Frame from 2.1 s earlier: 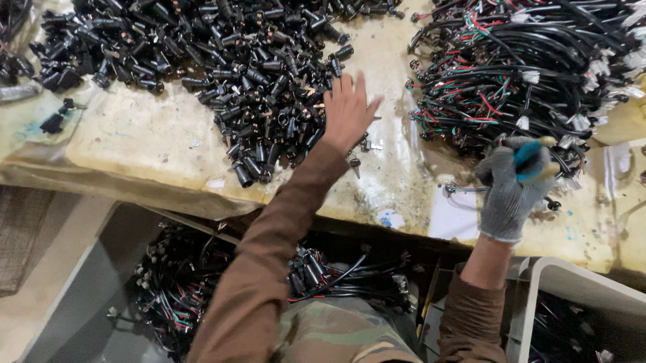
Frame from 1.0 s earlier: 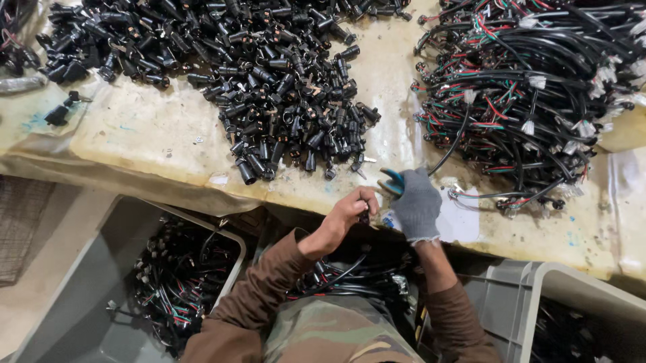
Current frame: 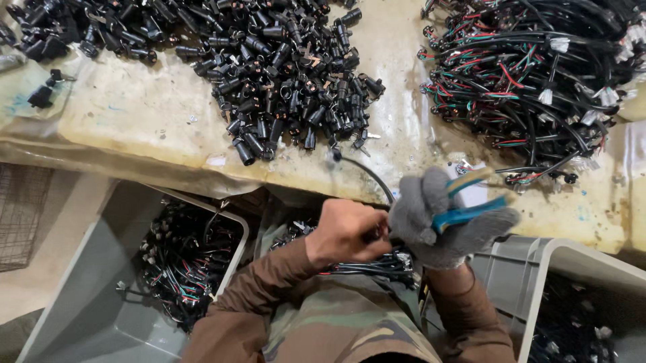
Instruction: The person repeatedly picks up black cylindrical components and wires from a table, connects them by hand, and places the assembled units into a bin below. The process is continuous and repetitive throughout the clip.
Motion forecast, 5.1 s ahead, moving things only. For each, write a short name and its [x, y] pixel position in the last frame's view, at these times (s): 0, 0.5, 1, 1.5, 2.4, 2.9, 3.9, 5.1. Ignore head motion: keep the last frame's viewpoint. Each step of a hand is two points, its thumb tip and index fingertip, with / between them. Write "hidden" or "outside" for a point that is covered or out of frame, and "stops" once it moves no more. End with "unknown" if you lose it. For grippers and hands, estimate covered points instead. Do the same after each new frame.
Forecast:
teal and yellow handled pliers: [456, 205] [435, 208] [492, 153] [397, 156] [423, 177] [382, 206] [501, 102] [395, 160]
black cylindrical key switch: [373, 233] [376, 237] [316, 258] hidden hidden hidden hidden hidden
black cable with connector: [378, 182] [371, 183] [352, 254] hidden hidden hidden hidden hidden
black cylindrical key switch: hidden hidden hidden [376, 89] [355, 195] [351, 214] [315, 266] hidden
black cable with connector: hidden hidden hidden [470, 119] [469, 134] [384, 156] [375, 279] hidden
left hand: [386, 238]/[382, 226] [387, 246]/[380, 231] [315, 282]/[336, 252] [377, 86]/[380, 83] [359, 178]/[367, 187] [369, 228]/[362, 215] [338, 286]/[353, 274] [379, 171]/[363, 150]
right hand: [494, 205]/[442, 212] [412, 210]/[409, 212] [491, 151]/[496, 146] [386, 160]/[407, 155] [393, 178]/[405, 169] [361, 209]/[363, 194] [481, 93]/[483, 107] [392, 166]/[396, 152]

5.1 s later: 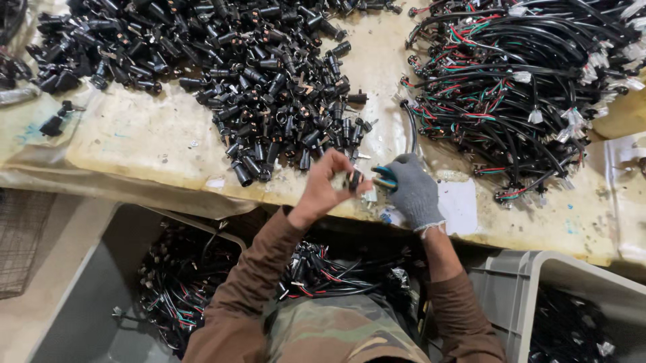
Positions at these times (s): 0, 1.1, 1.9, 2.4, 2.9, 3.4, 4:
teal and yellow handled pliers: [386, 177] [383, 221] [417, 234] [411, 113] [476, 100] [524, 155] [380, 178]
black cylindrical key switch: [353, 180] [351, 236] [365, 257] [320, 274] hidden hidden hidden
black cable with connector: [414, 136] [359, 180] [363, 198] [362, 279] hidden hidden hidden
black cylindrical key switch: hidden hidden hidden hidden [360, 101] [329, 98] [321, 176]
black cable with connector: hidden hidden hidden hidden hidden [467, 155] [438, 134]
left hand: [368, 188]/[353, 169] [363, 249]/[364, 232] [385, 263]/[378, 251] [320, 302]/[340, 274] [361, 106]/[364, 97] [323, 88]/[333, 74] [312, 172]/[334, 166]
right hand: [383, 183]/[386, 170] [350, 236]/[356, 217] [403, 229]/[397, 236] [417, 124]/[425, 115] [453, 96]/[454, 100] [476, 136]/[481, 135] [387, 188]/[387, 172]

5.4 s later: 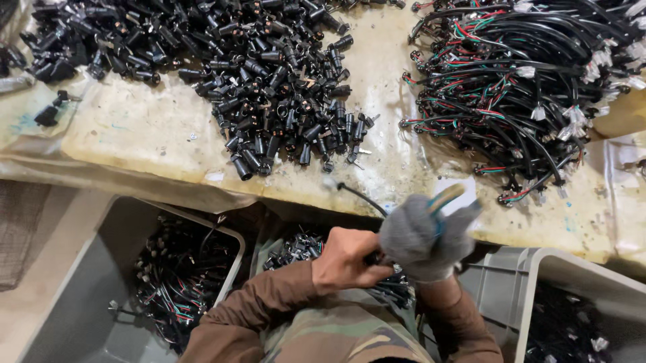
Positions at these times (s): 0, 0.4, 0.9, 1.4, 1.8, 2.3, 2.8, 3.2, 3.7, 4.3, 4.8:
teal and yellow handled pliers: [446, 210] [435, 225] [407, 128] [425, 167] [400, 162] [401, 166] [408, 164] [386, 172] [522, 211] [400, 215] [424, 248]
black cylindrical key switch: [374, 259] [373, 254] [322, 266] hidden hidden hidden hidden hidden hidden hidden hidden
black cable with connector: [371, 204] [368, 195] [360, 272] hidden hidden hidden hidden hidden hidden hidden hidden
black cylindrical key switch: hidden hidden hidden [367, 141] [349, 178] [338, 203] hidden hidden hidden hidden hidden
black cable with connector: hidden hidden hidden [461, 139] [459, 143] [458, 146] [461, 144] [444, 147] [477, 145] [384, 187] [397, 200]
black cylindrical key switch: hidden hidden hidden hidden hidden hidden hidden hidden [347, 158] [351, 224] [367, 263]
left hand: [390, 269]/[385, 251] [392, 262]/[390, 246] [318, 288]/[330, 265] [365, 147]/[362, 137] [354, 187]/[360, 176] [340, 193]/[346, 200] [317, 38]/[294, 35] [338, 91]/[321, 82] [366, 166]/[367, 151] [369, 230]/[373, 209] [392, 272]/[392, 252]
right hand: [483, 216]/[431, 234] [426, 229]/[406, 236] [414, 134]/[418, 123] [410, 162]/[413, 159] [392, 168]/[410, 165] [392, 168]/[409, 165] [398, 171]/[419, 165] [389, 183]/[396, 171] [441, 187]/[458, 179] [362, 212]/[386, 207] [406, 247]/[398, 246]

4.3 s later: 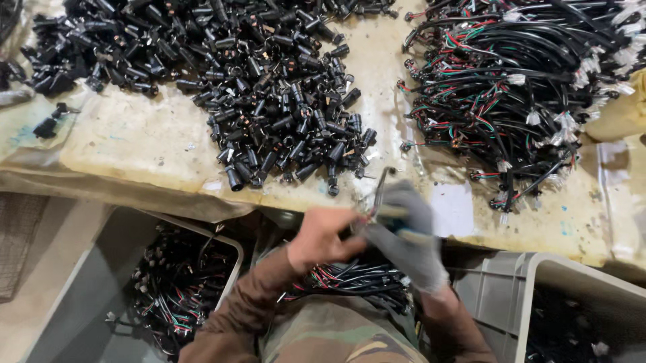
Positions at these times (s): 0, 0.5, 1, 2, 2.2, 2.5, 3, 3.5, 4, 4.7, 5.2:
teal and yellow handled pliers: [396, 222] [419, 254] [418, 139] [390, 174] [450, 218] [388, 228] [439, 218] [454, 226] [428, 157] [464, 150] [381, 186]
black cable with connector: [380, 194] [393, 207] [357, 271] hidden hidden hidden hidden hidden hidden hidden hidden
black cylindrical key switch: [348, 231] [364, 269] [315, 272] hidden hidden hidden hidden hidden hidden hidden hidden
black cylindrical key switch: hidden hidden hidden [351, 184] [356, 217] [354, 240] [374, 267] [378, 277] [314, 263] hidden hidden
black cable with connector: hidden hidden hidden [446, 159] [415, 197] [370, 185] [373, 204] [370, 215] [358, 272] hidden hidden
black cylindrical key switch: hidden hidden hidden hidden hidden hidden hidden hidden hidden [369, 122] [341, 174]
left hand: [365, 236]/[370, 216] [389, 278]/[389, 258] [317, 296]/[336, 271] [371, 200]/[362, 179] [373, 231]/[375, 218] [366, 250]/[365, 236] [388, 275]/[386, 261] [392, 286]/[383, 271] [324, 292]/[326, 278] [381, 129]/[374, 117] [368, 192]/[353, 168]
right hand: [358, 219]/[381, 213] [401, 253]/[394, 252] [410, 137]/[422, 131] [388, 178]/[393, 168] [392, 207]/[404, 199] [364, 234]/[364, 224] [472, 225]/[422, 236] [454, 223]/[431, 246] [421, 157]/[437, 151] [449, 145]/[472, 137] [387, 196]/[384, 172]

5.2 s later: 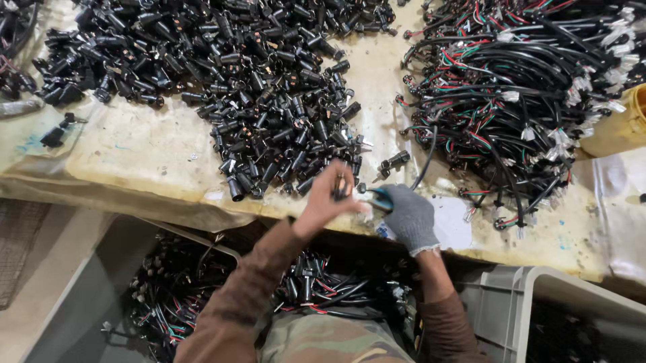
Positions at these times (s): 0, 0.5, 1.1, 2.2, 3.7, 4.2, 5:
teal and yellow handled pliers: [378, 200] [385, 192] [376, 210] [417, 241] [401, 141] [410, 185] [523, 241]
black cylindrical key switch: [340, 188] [349, 229] [333, 209] [346, 238] [316, 282] hidden hidden
black cable with connector: [428, 161] [436, 162] [392, 178] [399, 189] [356, 289] hidden hidden
black cylindrical key switch: [397, 160] [397, 160] [397, 160] [397, 160] [397, 160] [401, 158] [344, 237]
black cable with connector: hidden hidden hidden hidden hidden [454, 165] [429, 142]
left hand: [366, 205]/[351, 182] [344, 215]/[355, 224] [328, 195]/[335, 202] [361, 251]/[360, 241] [327, 308]/[334, 275] [401, 166]/[404, 157] [346, 231]/[354, 236]
right hand: [385, 209]/[382, 186] [387, 196]/[395, 187] [359, 221]/[365, 213] [370, 240]/[374, 224] [402, 142]/[413, 135] [411, 195]/[412, 179] [415, 209]/[427, 203]

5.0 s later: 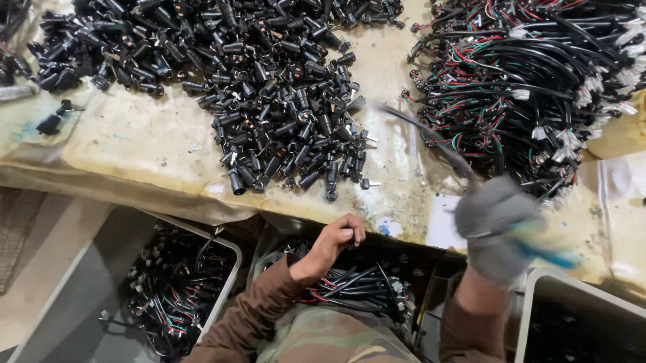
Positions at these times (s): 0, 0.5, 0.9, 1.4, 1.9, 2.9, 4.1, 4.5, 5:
teal and yellow handled pliers: [533, 245] [380, 238] [454, 239] [454, 201] [426, 148] [438, 158] [397, 190] [391, 241] [447, 234]
black cylindrical key switch: [349, 236] [353, 252] [374, 271] [366, 270] hidden hidden hidden hidden hidden
black cable with connector: [439, 141] [375, 249] [390, 262] [384, 257] [358, 287] hidden hidden hidden hidden
black cylindrical key switch: hidden hidden hidden hidden hidden hidden [350, 218] [357, 253] [375, 273]
black cable with connector: hidden hidden hidden hidden hidden hidden [455, 167] [373, 196] [389, 207]
left hand: [350, 229]/[358, 235] [363, 263]/[363, 246] [384, 271]/[383, 257] [366, 286]/[370, 275] [338, 267]/[343, 251] [375, 165]/[366, 149] [365, 235]/[368, 221] [367, 261]/[365, 244] [388, 286]/[386, 270]
right hand: [423, 209]/[435, 204] [366, 251]/[363, 230] [456, 257]/[423, 246] [427, 193]/[422, 209] [432, 156]/[437, 148] [448, 168]/[452, 155] [393, 199]/[401, 187] [365, 248]/[368, 236] [473, 233]/[429, 246]

